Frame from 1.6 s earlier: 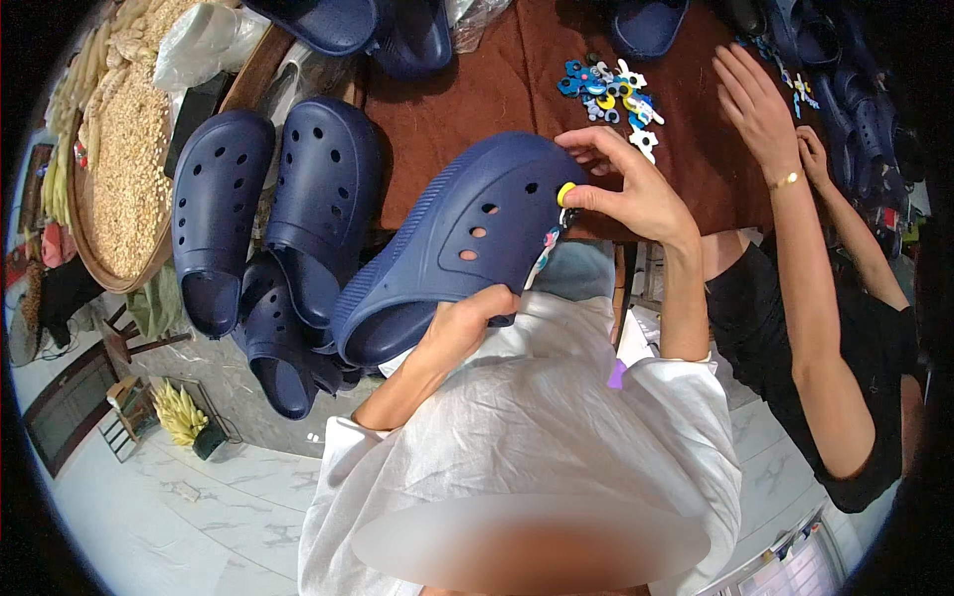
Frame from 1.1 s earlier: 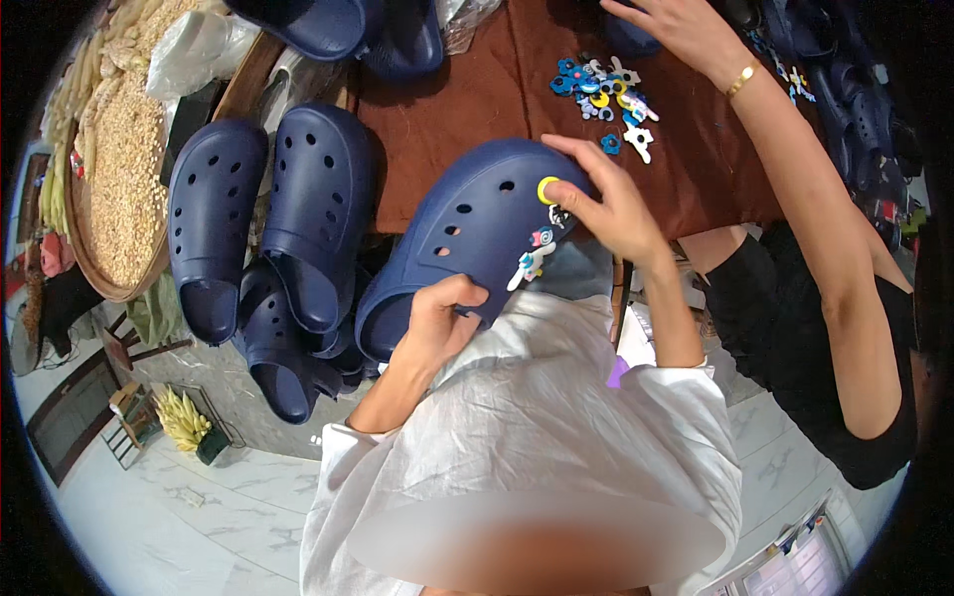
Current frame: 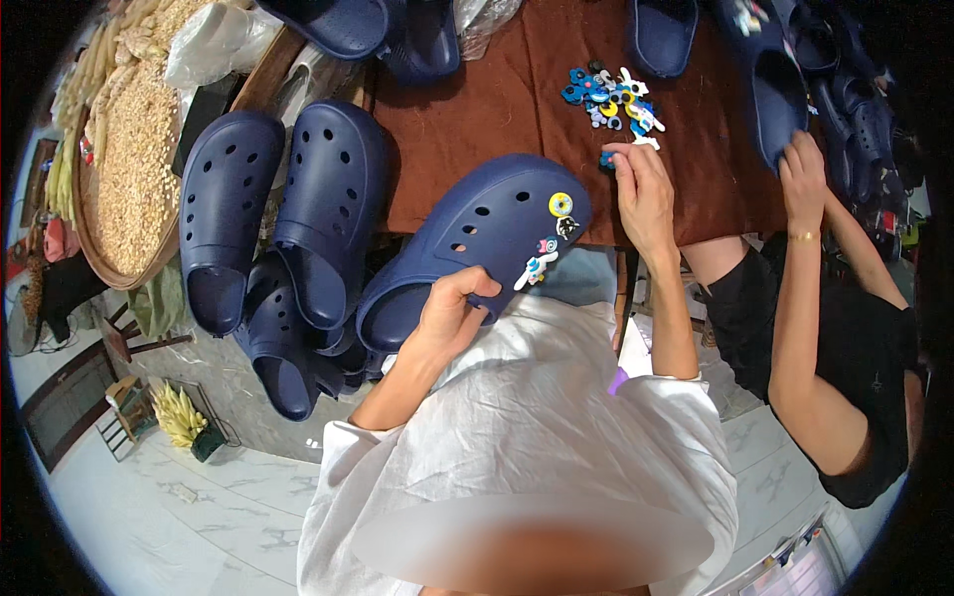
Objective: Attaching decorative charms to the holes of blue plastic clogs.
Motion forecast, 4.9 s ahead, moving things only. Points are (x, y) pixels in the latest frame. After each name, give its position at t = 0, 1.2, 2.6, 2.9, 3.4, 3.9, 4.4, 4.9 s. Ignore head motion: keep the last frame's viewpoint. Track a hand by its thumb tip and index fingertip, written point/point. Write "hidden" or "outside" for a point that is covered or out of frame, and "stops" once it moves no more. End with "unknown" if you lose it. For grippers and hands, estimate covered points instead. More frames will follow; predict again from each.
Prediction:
navy blue clog: (477, 250) (471, 252) (500, 236) (488, 232) (487, 234) (491, 229) (514, 203) (566, 123)
round yellow charm: (560, 204) hidden (601, 236) hidden hidden hidden (612, 195) (594, 64)
blue flower charm: (608, 159) (549, 213) (574, 215) hidden hidden hidden (582, 178) (540, 67)
white bunny charm: (645, 142) (645, 142) (638, 144) (538, 222) (539, 231) (530, 230) (528, 188) (491, 125)
left hand: (489, 297)/(489, 294) (508, 304)/(506, 290) (503, 241)/(516, 227) (513, 251)/(525, 231) (524, 221)/(527, 214) (533, 229)/(523, 210) (515, 196)/(516, 184) (461, 126)/(521, 121)
right hand: (615, 158)/(610, 151) (552, 217)/(553, 173) (641, 153)/(646, 144) (559, 218)/(555, 208) (539, 216)/(540, 208) unknown

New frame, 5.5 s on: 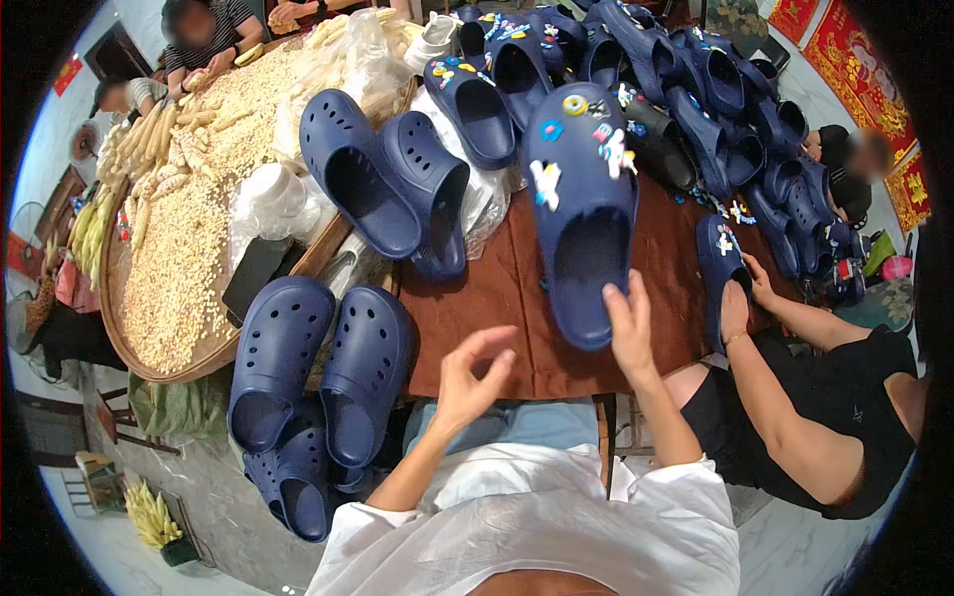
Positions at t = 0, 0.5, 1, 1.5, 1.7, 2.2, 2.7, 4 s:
navy blue clog: (583, 209) (608, 108) (588, 129) stops
navy blue clog: (359, 171) (359, 171) (359, 171) (358, 178) (378, 208) (513, 349) (492, 351) (489, 368)
blue flower charm: (550, 130) (586, 68) hidden hidden hidden hidden hidden hidden
left hand: (509, 356)/(511, 331) (481, 344)/(487, 327) (482, 341)/(486, 327) (478, 340)/(483, 327) (470, 336)/(475, 323) (457, 393)/(461, 388) (507, 417)/(514, 403) (481, 356)/(484, 343)
right hand: (609, 286)/(610, 271) (621, 132)/(616, 137) (531, 168)/(527, 157) (417, 219)/(430, 203) (449, 246)/(458, 232) (562, 418)/(570, 401) (566, 374)/(563, 369) (586, 317)/(596, 299)

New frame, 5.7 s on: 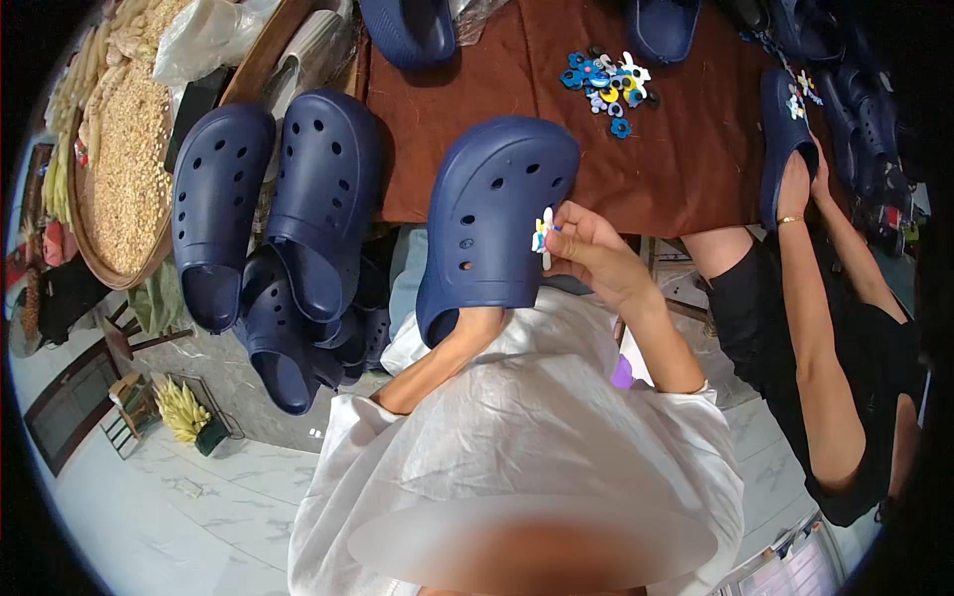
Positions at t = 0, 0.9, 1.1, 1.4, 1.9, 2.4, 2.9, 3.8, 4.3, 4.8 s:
navy blue clog: (492, 223) (480, 185) (484, 190) (485, 187) (487, 187) (483, 189) (480, 196) (467, 177) stops
white bunny charm with blue and yellow: (543, 235) (522, 167) (525, 167) (524, 169) (527, 168) (527, 184) (536, 198) (503, 172) (503, 172) (498, 178)
blue flower charm: (620, 128) (620, 128) (620, 128) (620, 128) (620, 128) (619, 129) (574, 151) hidden hidden (569, 207)
left hand: (503, 254)/(508, 228) (484, 205)/(492, 186) (492, 229)/(503, 200) (484, 206)/(503, 187) (482, 190)/(499, 166) (482, 209)/(495, 171) (489, 220)/(483, 230) (460, 202)/(479, 152) (450, 201)/(471, 156) (451, 211)/(468, 163)
right hand: (545, 233)/(548, 228) (515, 171)/(529, 152) (517, 171)/(533, 152) (518, 177)/(531, 152) (556, 170)/(554, 152) (614, 138)/(627, 125) (587, 144)/(581, 140) (604, 151)/(602, 144) (517, 265)/(513, 261) (557, 225)/(563, 210)

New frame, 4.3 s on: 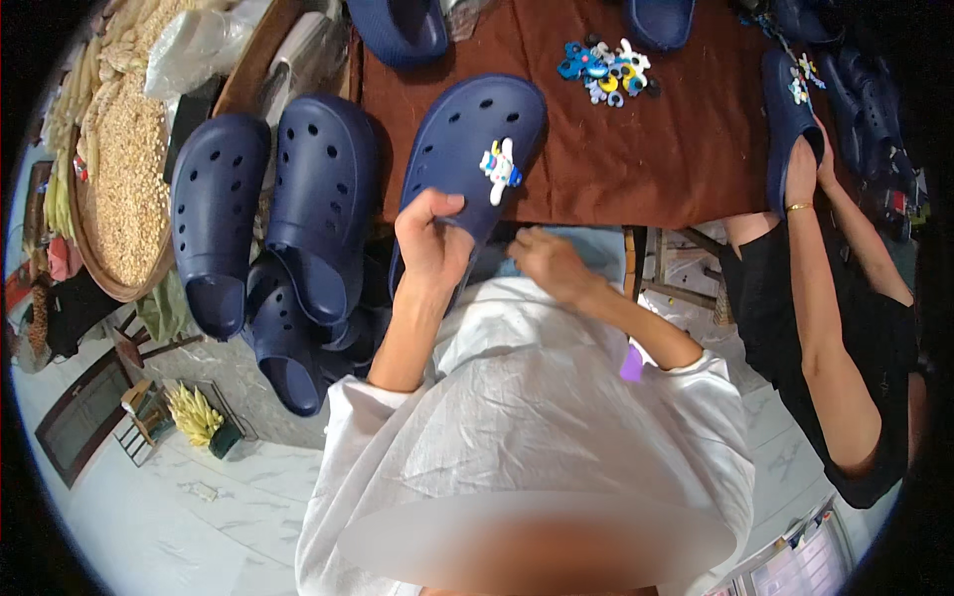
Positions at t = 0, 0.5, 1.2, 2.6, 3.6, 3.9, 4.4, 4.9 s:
navy blue clog: (467, 176) (461, 179) (471, 205) (456, 230) (464, 229) (463, 231) (463, 221) (466, 220)
white bunny charm with blue and yellow: (501, 168) (496, 174) (525, 194) (529, 240) (521, 248) (513, 248) (505, 235) (513, 235)
blue flower charm: hidden (570, 202) (540, 146) (547, 192) (545, 201) (538, 202) (536, 192) (544, 194)
left hand: (449, 201)/(468, 154) (449, 210)/(465, 161) (479, 219)/(498, 170) (500, 277)/(498, 263) (482, 283)/(481, 247) (468, 285)/(474, 258) (453, 257)/(459, 242) (467, 255)/(469, 249)
right hand: (521, 260)/(517, 256) (558, 220)/(563, 204) (543, 159)/(545, 134) (549, 195)/(548, 136) (547, 203)/(541, 139) (541, 204)/(540, 147) (607, 133)/(600, 125) (645, 91)/(652, 78)

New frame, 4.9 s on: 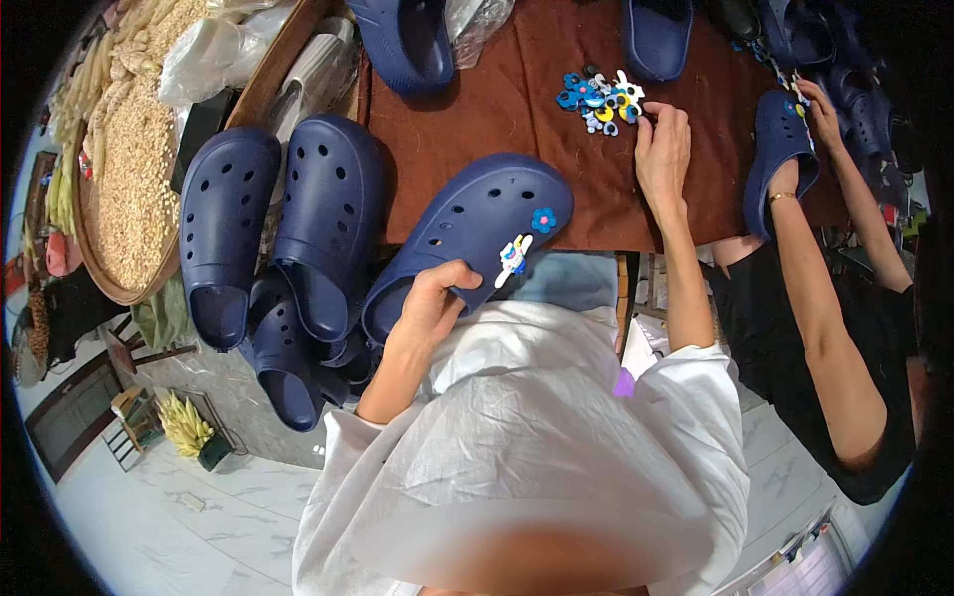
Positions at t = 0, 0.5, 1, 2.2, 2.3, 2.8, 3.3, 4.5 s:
white bunny charm with blue and yellow: (513, 258) (520, 258) (525, 265) (532, 279) stops
blue flower charm: (544, 219) (551, 220) (556, 229) (560, 245) (559, 242) (569, 243) stops
green cartoon character charm: (650, 116) (551, 198) (548, 203) (552, 227) (552, 222) (563, 221) stops
round yellow charm: hidden hidden hidden hidden hidden hidden (626, 113) (581, 177)
left hand: (468, 275)/(470, 270) (481, 275)/(487, 257) (489, 282)/(491, 267) (507, 309)/(504, 281) (500, 305)/(498, 283) (498, 263)/(493, 231) (498, 263)/(498, 233) (502, 266)/(505, 234)
right hand: (643, 119)/(649, 107) (568, 187)/(556, 182) (554, 203)/(550, 187) (550, 221)/(547, 170) (550, 219)/(547, 168) (577, 206)/(577, 175) (624, 121)/(636, 103) (583, 188)/(588, 168)

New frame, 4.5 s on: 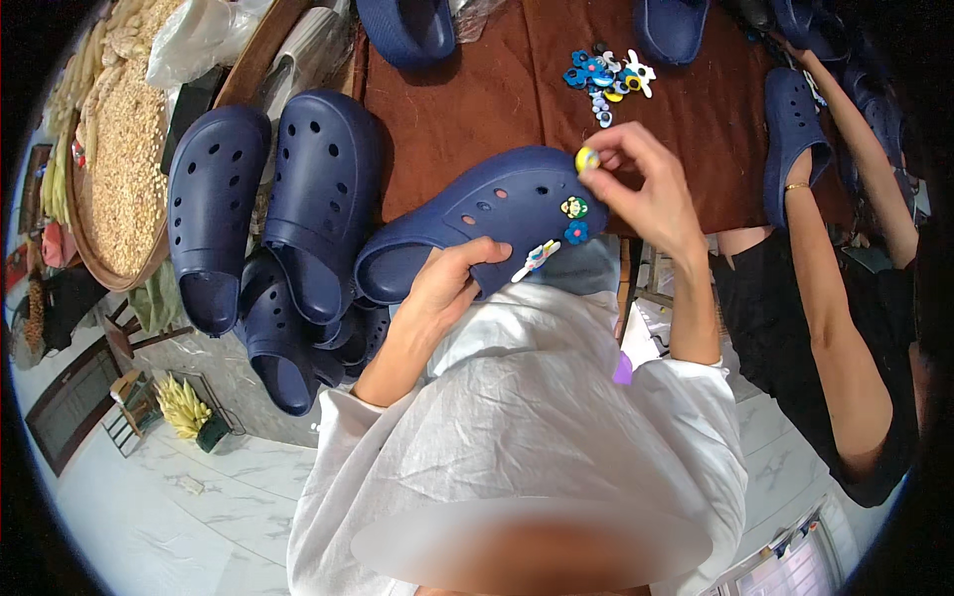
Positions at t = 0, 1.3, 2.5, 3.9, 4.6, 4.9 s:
navy blue clog: (481, 221) (465, 239) (497, 244) (488, 235) (494, 230) (487, 224)
white bunny charm with blue and yellow: (537, 259) (550, 267) (560, 287) (544, 277) (551, 270) (545, 266)
blue flower charm: (577, 232) hidden (595, 268) (584, 248) stops
green cartoon character charm: (574, 207) hidden (595, 248) (584, 224) stops
round yellow charm: (587, 159) (566, 215) (573, 230) (559, 206) (564, 203) (572, 208)
white bunny charm: (638, 70) (638, 70) (638, 70) (638, 70) (646, 86) (594, 169)
left hand: (502, 250)/(506, 216) (529, 280)/(527, 238) (520, 299)/(526, 244) (514, 266)/(513, 227) (516, 247)/(511, 218) (522, 251)/(517, 213)
right hand: (589, 171)/(595, 151) (565, 229)/(571, 207) (573, 241)/(559, 174) (635, 122)/(631, 105) (661, 101)/(657, 83) (623, 170)/(607, 156)

